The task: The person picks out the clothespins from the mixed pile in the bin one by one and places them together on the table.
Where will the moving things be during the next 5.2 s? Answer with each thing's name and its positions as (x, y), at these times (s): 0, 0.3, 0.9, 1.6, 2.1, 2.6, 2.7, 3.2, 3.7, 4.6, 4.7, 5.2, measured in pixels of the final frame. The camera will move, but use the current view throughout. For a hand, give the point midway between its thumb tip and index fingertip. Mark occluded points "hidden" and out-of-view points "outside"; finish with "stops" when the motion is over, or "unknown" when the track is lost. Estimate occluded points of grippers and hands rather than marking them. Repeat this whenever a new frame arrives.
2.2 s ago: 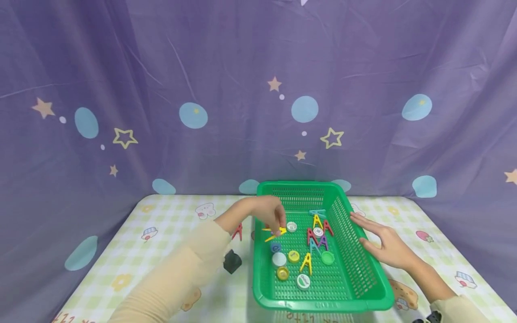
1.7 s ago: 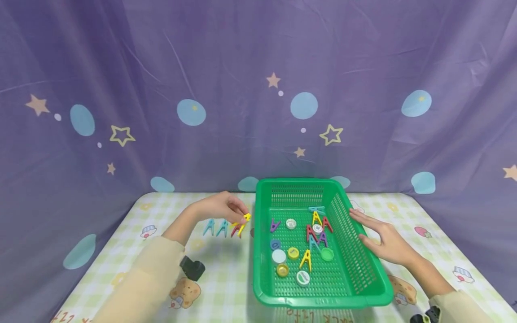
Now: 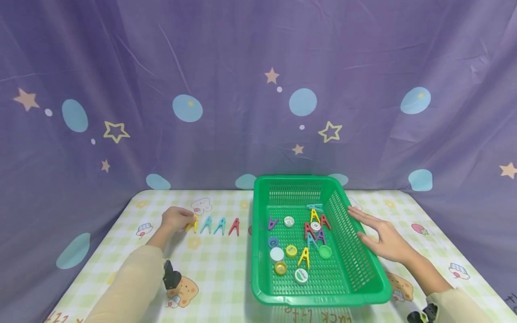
yellow clothespin: (314, 215) (314, 215) (314, 215) (314, 215) (314, 215) (314, 215) (314, 215) (307, 218) (300, 220) (301, 219) (299, 218) (283, 221)
left hand: (187, 217) (194, 204) (235, 183) (281, 189) (292, 202) (303, 209) (306, 210) (304, 215) (297, 215) (296, 214) (295, 215) (281, 218)

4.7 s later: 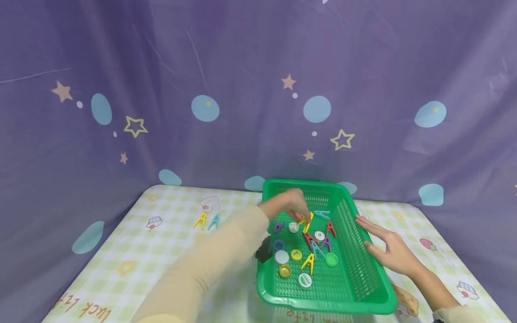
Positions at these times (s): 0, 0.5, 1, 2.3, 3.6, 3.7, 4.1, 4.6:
yellow clothespin: (307, 222) (292, 223) (271, 221) (242, 224) (239, 243) stops
left hand: (303, 219) (289, 221) (268, 218) (236, 221) (234, 239) stops

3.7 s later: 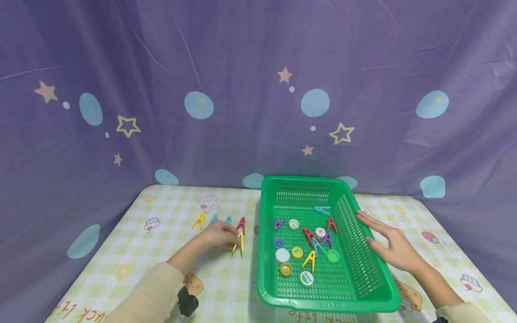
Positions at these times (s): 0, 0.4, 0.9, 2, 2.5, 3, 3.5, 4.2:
left hand: (234, 238) (234, 239) (233, 238) (248, 213) (265, 200) (285, 196) (300, 196) (308, 202)

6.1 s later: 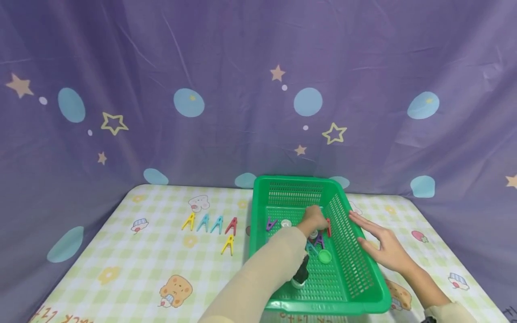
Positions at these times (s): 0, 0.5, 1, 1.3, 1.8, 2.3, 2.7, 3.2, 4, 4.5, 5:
red clothespin: (328, 226) (325, 222) (316, 219) (309, 223) (291, 226) (262, 227) (238, 231) (220, 236) (214, 242) stops
left hand: (319, 225) (317, 221) (310, 217) (304, 220) (286, 223) (256, 225) (232, 227) (213, 232) (208, 238) (207, 239) (215, 219)

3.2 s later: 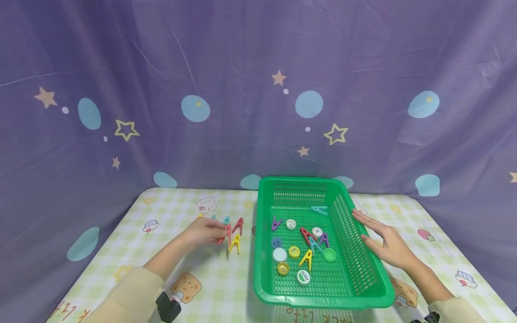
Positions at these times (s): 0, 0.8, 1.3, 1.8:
left hand: (221, 232) (215, 238) (215, 239) (222, 219)

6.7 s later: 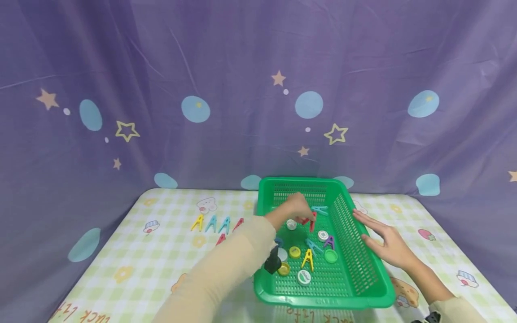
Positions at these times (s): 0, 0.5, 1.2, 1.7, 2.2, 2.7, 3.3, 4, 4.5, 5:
red clothespin: (311, 221) (298, 212) (264, 212) (238, 221) (217, 235) (210, 239) (206, 241) stops
left hand: (306, 219) (295, 210) (258, 209) (232, 218) (212, 233) (204, 236) (199, 235) (222, 207) (262, 190) (292, 198)

